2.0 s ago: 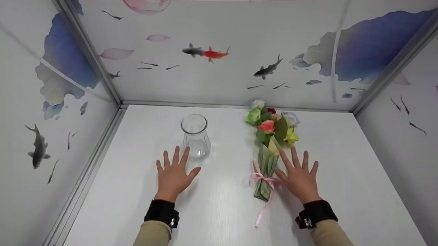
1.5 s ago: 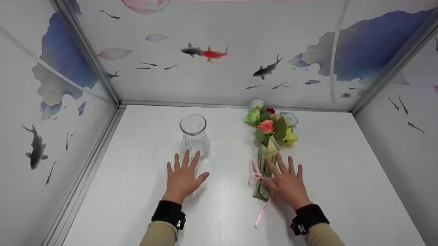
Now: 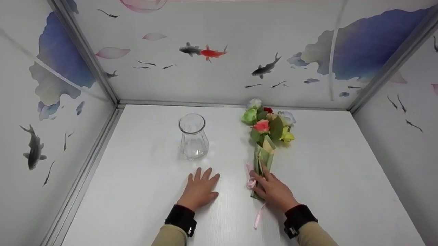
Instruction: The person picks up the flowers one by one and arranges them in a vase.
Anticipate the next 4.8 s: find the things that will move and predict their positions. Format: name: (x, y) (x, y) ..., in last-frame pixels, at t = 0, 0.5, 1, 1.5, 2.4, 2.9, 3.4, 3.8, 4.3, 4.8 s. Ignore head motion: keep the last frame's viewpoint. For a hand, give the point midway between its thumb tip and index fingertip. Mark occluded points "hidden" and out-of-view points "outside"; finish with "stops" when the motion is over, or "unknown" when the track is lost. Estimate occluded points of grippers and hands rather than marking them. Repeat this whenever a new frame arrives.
flower bouquet in green wrapping: (266, 143) (259, 144) (249, 146) (245, 148) stops
pink ribbon: (252, 182) (248, 186) (245, 189) (242, 192) (241, 192) (242, 185) (249, 183) stops
left hand: (221, 184) (230, 184) (235, 186) (240, 189) (238, 188) stops
right hand: (254, 180) (251, 183) (246, 187) (244, 189) (244, 190) (250, 181) (265, 177) (267, 190) (267, 198) (266, 198)

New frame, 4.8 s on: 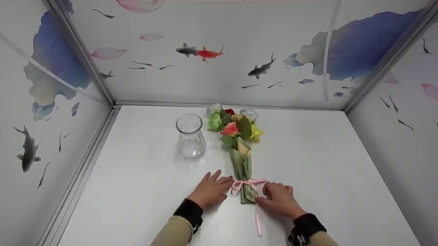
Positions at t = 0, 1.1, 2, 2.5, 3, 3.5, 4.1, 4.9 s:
left hand: (234, 188) (231, 180) (231, 179) (230, 179) (227, 182) (225, 182) (217, 178) (212, 176)

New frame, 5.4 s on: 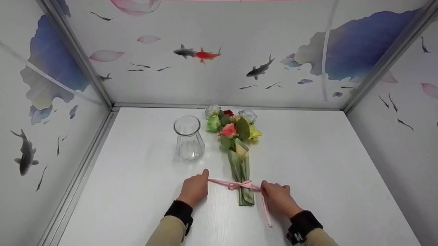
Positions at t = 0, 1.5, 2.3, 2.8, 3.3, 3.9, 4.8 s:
left hand: (209, 177) (202, 178) (197, 178) (194, 179) (191, 180) (188, 180) (178, 179)
right hand: (265, 191) (267, 191) (267, 192) (270, 191) (277, 191) (284, 189) (294, 188)

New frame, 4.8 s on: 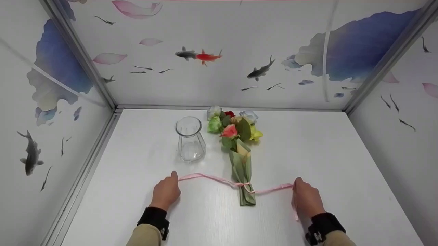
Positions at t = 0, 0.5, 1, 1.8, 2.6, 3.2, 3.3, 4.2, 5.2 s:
left hand: (179, 180) (175, 180) (179, 177) (215, 174) (241, 182) (240, 189) unknown
right hand: (296, 188) (299, 189) (300, 187) (271, 180) (254, 187) (250, 186) (250, 187) (252, 188) (259, 189)

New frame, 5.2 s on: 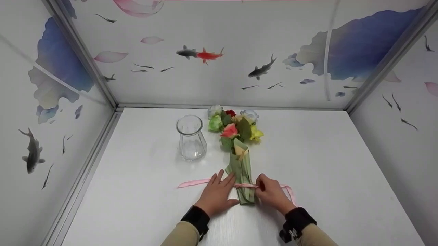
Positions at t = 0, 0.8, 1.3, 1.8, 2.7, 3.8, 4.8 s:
pink ribbon: (246, 185) (248, 183) (249, 182) (249, 182) (253, 181) (267, 183) (270, 183)
right hand: (260, 188) (262, 182) (267, 178) (264, 178) (272, 173) (301, 169) (319, 169)

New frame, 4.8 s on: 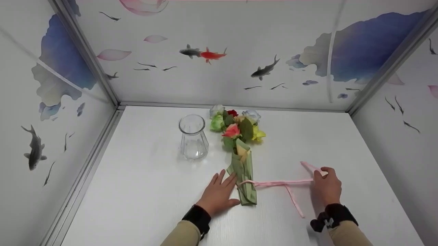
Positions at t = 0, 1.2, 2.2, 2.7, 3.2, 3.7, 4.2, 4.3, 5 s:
pink ribbon: (272, 184) (266, 184) (258, 184) (259, 182) (259, 183) (244, 186) (237, 184) (235, 185) (234, 187)
right hand: (321, 170) (278, 178) (263, 184) (272, 176) (265, 176) (249, 189) stops

